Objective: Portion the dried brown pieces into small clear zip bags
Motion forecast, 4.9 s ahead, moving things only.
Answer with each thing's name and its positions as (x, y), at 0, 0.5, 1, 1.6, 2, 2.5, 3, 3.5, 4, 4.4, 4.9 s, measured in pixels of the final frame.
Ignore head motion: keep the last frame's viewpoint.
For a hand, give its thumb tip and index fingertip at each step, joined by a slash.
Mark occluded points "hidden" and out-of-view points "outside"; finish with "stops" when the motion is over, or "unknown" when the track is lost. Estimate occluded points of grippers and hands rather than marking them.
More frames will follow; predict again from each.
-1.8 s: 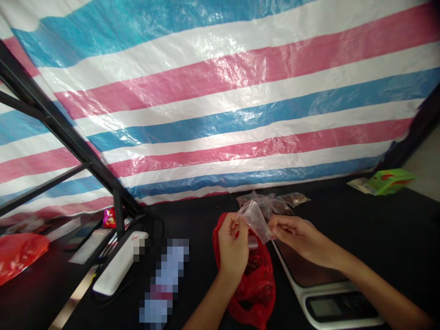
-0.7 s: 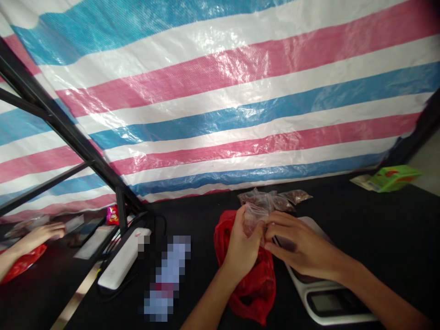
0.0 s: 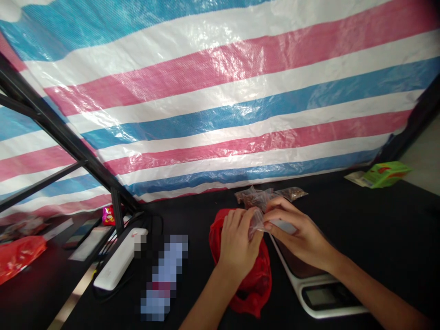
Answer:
small clear zip bag: (256, 221) (216, 203) (210, 222) (203, 247) (181, 235) (205, 241) (191, 226) (205, 229) (212, 239) (220, 241) (216, 243)
red plastic bag of dried brown pieces: (252, 275) (252, 275) (252, 275) (235, 244) (222, 246) (231, 249) (227, 238) (237, 250) (245, 254) (248, 255) (241, 253)
small clear plastic scoop cup: hidden (246, 239) (246, 240) (246, 233) (249, 228) (246, 237) (253, 228) (250, 238) (263, 252) (255, 252) (251, 253)
left hand: (259, 226)/(257, 211) (218, 204)/(219, 204) unknown
right hand: (267, 223)/(263, 223) (255, 243)/(244, 238) (253, 246)/(240, 241) (246, 238)/(242, 232) (250, 231)/(245, 230) (252, 236)/(242, 235) (252, 232)/(243, 225) (256, 238)/(246, 238) (269, 251)/(257, 246) (258, 256)/(252, 248) (252, 257)/(249, 255)

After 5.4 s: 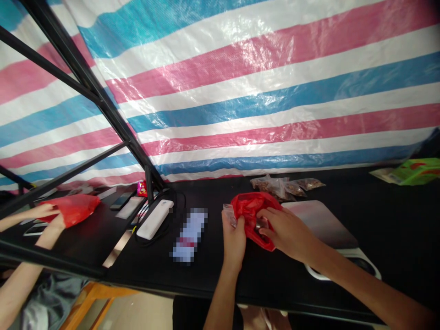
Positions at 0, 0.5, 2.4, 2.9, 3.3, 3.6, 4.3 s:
small clear zip bag: (230, 215) (241, 225) (245, 234) (241, 239) (242, 236) (243, 234) (238, 226)
small clear plastic scoop cup: (261, 223) (259, 213) (271, 218) (272, 221) (269, 217) (265, 221) (262, 218)
left hand: (241, 215)/(236, 207) (238, 233)/(243, 225) (255, 228)/(246, 223) (252, 236)/(240, 232) unknown
right hand: (262, 227)/(259, 226) (262, 218)/(255, 207) (277, 218)/(266, 216) (286, 225)/(265, 220) (281, 220)/(263, 218) (281, 225)/(261, 221) (271, 220)/(261, 216)

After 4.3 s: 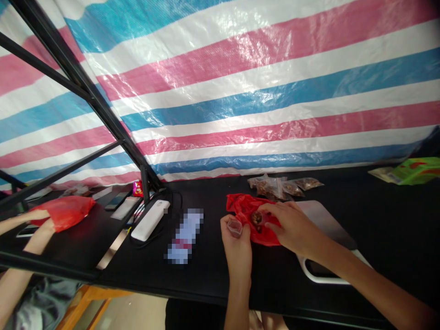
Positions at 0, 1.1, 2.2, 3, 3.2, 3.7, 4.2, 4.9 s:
small clear zip bag: (234, 227) (244, 236) hidden (242, 255) (245, 258) (249, 263) (233, 259) (232, 236)
red plastic bag of dried brown pieces: (253, 218) (252, 211) (252, 211) (261, 224) (261, 221) (261, 224) (258, 226) (259, 214)
small clear plastic scoop cup: (260, 218) (243, 229) (264, 232) (264, 225) (262, 223) (261, 226) (262, 231) (263, 222)
left hand: (247, 223)/(239, 221) (253, 233)/(241, 218) unknown
right hand: (269, 220)/(259, 217) (263, 235)/(234, 228) (276, 233)/(257, 224) (278, 226)/(260, 224) (279, 226)/(260, 222) (272, 229)/(258, 224) (280, 239)/(259, 231) (271, 227)/(261, 217)

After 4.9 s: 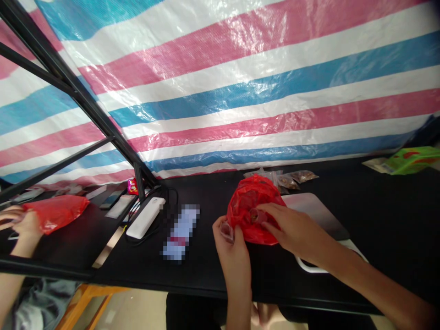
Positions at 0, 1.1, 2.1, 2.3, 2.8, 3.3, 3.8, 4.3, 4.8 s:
small clear zip bag: (227, 232) (228, 251) (225, 240) (224, 238) (222, 241) (225, 232) (212, 231) (236, 238) (231, 227)
red plastic bag of dried brown pieces: (254, 209) (247, 214) (251, 225) (252, 225) (254, 230) (254, 226) (240, 212) stops
small clear plastic scoop cup: (258, 216) (254, 210) (258, 222) (258, 225) (258, 230) (257, 225) (258, 211) (241, 226) (249, 209)
left hand: (238, 225)/(229, 219) (235, 233)/(230, 241) unknown
right hand: (266, 221)/(256, 212) (262, 209)/(248, 205) (264, 223)/(253, 218) (266, 226)/(255, 223) (266, 234)/(257, 229) (263, 230)/(256, 226) (261, 212)/(257, 208) (256, 226)/(237, 218) (255, 208)/(245, 207)

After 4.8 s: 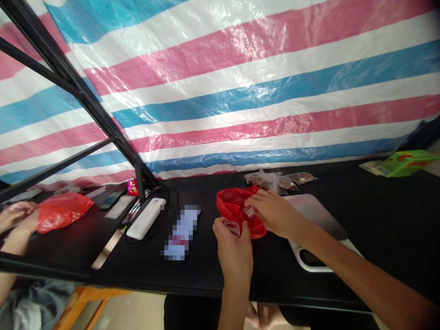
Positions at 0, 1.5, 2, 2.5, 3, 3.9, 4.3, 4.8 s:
small clear zip bag: (232, 227) (216, 236) (228, 235) (220, 242) (286, 207) (300, 211) (300, 211) (299, 206)
small clear plastic scoop cup: (250, 210) (241, 210) (230, 223) (247, 214) hidden hidden hidden hidden
left hand: (240, 222)/(232, 223) (227, 228)/(220, 228) (238, 227)/(228, 221) (224, 229)/(221, 228) (255, 205)/(253, 186) (258, 201)/(267, 202) (262, 204)/(272, 205) (264, 201)/(271, 202)
right hand: (255, 209)/(245, 208) (248, 214)/(240, 207) (240, 224)/(226, 223) (246, 218)/(235, 204) (285, 212)/(275, 196) (350, 195)/(342, 191) (358, 193)/(350, 191) (294, 209)/(287, 197)

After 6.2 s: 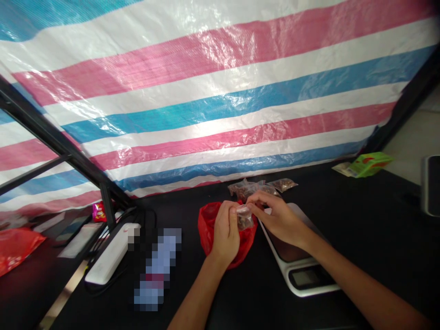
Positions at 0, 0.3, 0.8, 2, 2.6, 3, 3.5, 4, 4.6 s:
small clear zip bag: (244, 217) (250, 216) (250, 217) (259, 192) (259, 192) (259, 192) hidden hidden hidden
small clear zip bag: hidden hidden hidden (285, 186) (282, 186) (286, 178) (251, 205) (251, 213) (252, 211)
left hand: (233, 207)/(242, 212) (243, 211)/(245, 214) (242, 211)/(244, 213) (228, 208)/(236, 203) (226, 211)/(235, 208) (222, 208)/(230, 205) (251, 215)/(249, 208) (249, 212)/(252, 214) (251, 211)/(252, 212)
right hand: (249, 204)/(247, 208) (248, 203)/(248, 205) (247, 209)/(245, 210) (286, 179)/(285, 178) (285, 190)/(278, 184) (288, 176)/(291, 164) (254, 212)/(246, 190) (251, 215)/(242, 191) (250, 214)/(241, 194)

